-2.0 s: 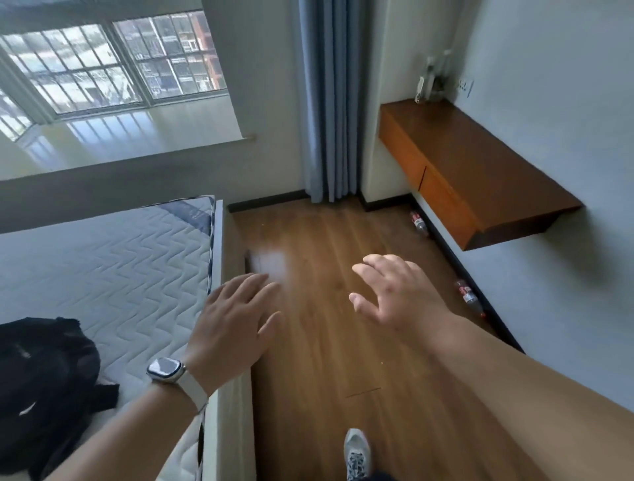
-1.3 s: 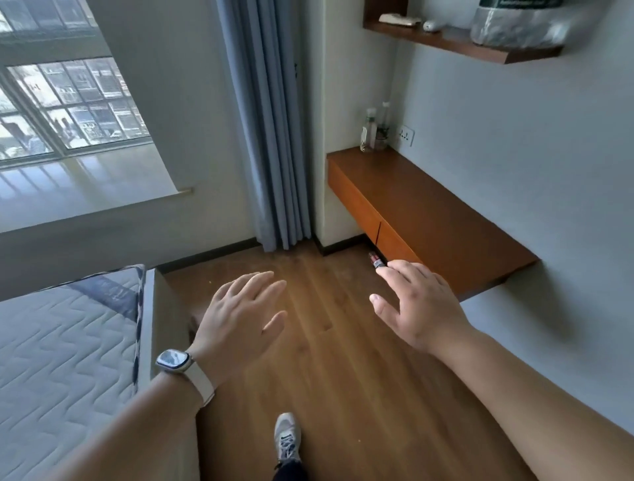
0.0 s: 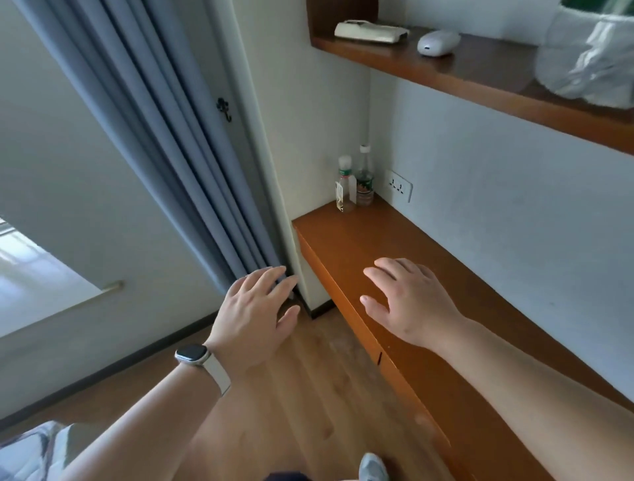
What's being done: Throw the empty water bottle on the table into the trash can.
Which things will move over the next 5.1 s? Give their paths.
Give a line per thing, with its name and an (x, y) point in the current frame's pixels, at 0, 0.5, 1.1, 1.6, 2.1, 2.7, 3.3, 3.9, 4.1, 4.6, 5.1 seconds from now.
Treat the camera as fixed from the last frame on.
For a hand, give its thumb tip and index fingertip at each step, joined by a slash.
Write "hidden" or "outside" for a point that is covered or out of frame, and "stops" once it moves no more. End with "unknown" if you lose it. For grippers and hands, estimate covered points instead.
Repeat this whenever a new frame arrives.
clear bottle with white cap and green neck band: (346, 185) (346, 185) (346, 185) (347, 185) (346, 187) (324, 184) (343, 203) (479, 385) outside outside hidden
clear bottle with green label and green-white cap: (365, 178) (365, 178) (365, 178) (365, 178) (367, 174) (364, 182) (394, 216) outside outside outside hidden
left hand: (294, 306)/(293, 279) (301, 241)/(301, 225) (311, 181)/(312, 171) (344, 183)/(337, 171) (348, 182)/(341, 172) (323, 181)/(316, 168) (339, 201)/(335, 178) (468, 424)/(496, 365) outside outside unknown
right hand: (363, 293)/(366, 271) (357, 231)/(362, 220) (347, 178)/(358, 171) (355, 164)/(379, 156) (352, 168)/(365, 161) (348, 173)/(363, 162) (373, 202)/(398, 190) outside outside unknown

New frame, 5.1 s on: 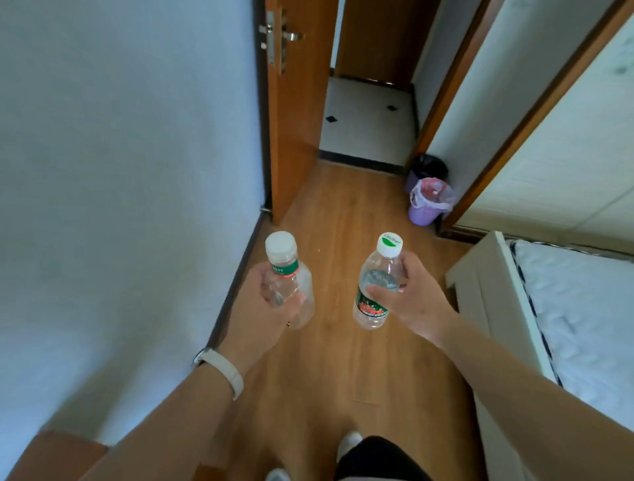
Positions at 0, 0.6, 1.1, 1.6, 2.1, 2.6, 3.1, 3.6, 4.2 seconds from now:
clear bottle with white cap and green neck band: (289, 282) (411, 185) (443, 143) (421, 99) (430, 87) (462, 76) (469, 82) (458, 103) (439, 170)
clear bottle with green label and green-white cap: (378, 283) (467, 211) (487, 175) (462, 125) (469, 115) (488, 106) (490, 111) (481, 123) (453, 188)
left hand: (303, 293)/(281, 264) (419, 198)/(407, 172) (447, 155)/(439, 133) (425, 106)/(418, 94) (431, 94)/(428, 84) (463, 80)/(462, 72) (470, 84)/(471, 79) (458, 102)/(459, 100) (441, 170)/(439, 168)
right hand: (367, 288)/(382, 261) (468, 203)/(482, 190) (487, 164)/(502, 153) (456, 111)/(471, 104) (464, 100)/(479, 96) (486, 90)/(498, 89) (489, 94)/(501, 95) (479, 106)/(490, 109) (452, 175)/(460, 179)

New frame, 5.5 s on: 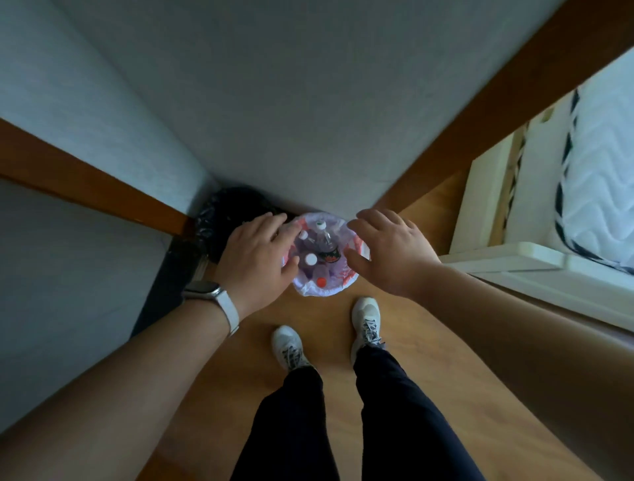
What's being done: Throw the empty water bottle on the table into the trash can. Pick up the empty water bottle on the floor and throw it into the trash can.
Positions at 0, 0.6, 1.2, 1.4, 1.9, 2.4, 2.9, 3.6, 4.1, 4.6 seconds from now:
left hand: (293, 258)/(293, 228) (339, 279)/(336, 207) unknown
right hand: (346, 252)/(352, 227) (526, 311)/(525, 241) unknown

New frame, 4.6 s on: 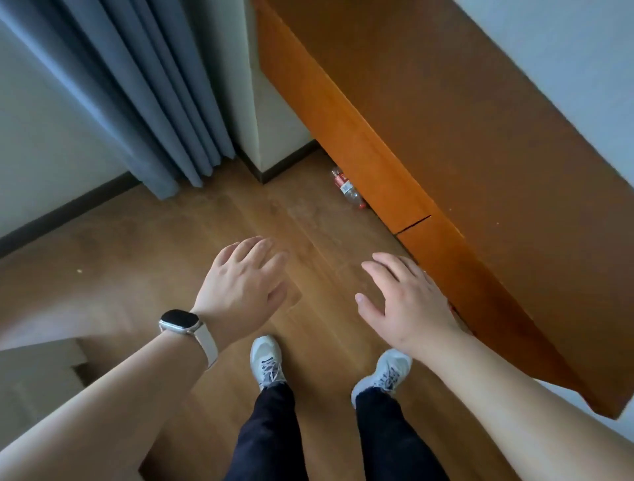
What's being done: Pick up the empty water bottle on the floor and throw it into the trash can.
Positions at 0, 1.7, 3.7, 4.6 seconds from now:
clear bottle with red cap and red label: (348, 188) (348, 188) hidden (259, 232)
clear bottle with red cap and red label: hidden (418, 280) hidden (287, 245)
left hand: (280, 284)/(283, 257) (347, 237)/(351, 224) unknown
right hand: (361, 294)/(366, 268) (407, 279)/(418, 269) unknown

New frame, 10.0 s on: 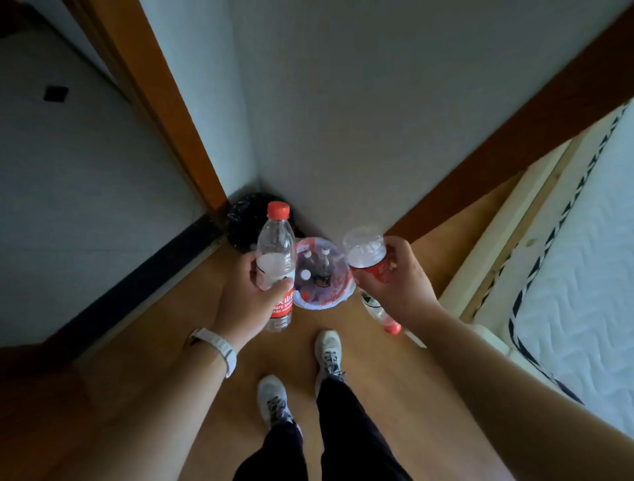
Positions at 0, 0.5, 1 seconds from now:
clear bottle with red cap and red label: (276, 266) (302, 253) (306, 256)
clear bottle with red cap and red label: (373, 280) (334, 255) (324, 265)
left hand: (291, 283)/(273, 260) (310, 262)/(299, 250) (311, 269)/(303, 257)
right hand: (351, 271)/(377, 243) (326, 251)/(339, 240) (318, 263)/(330, 255)

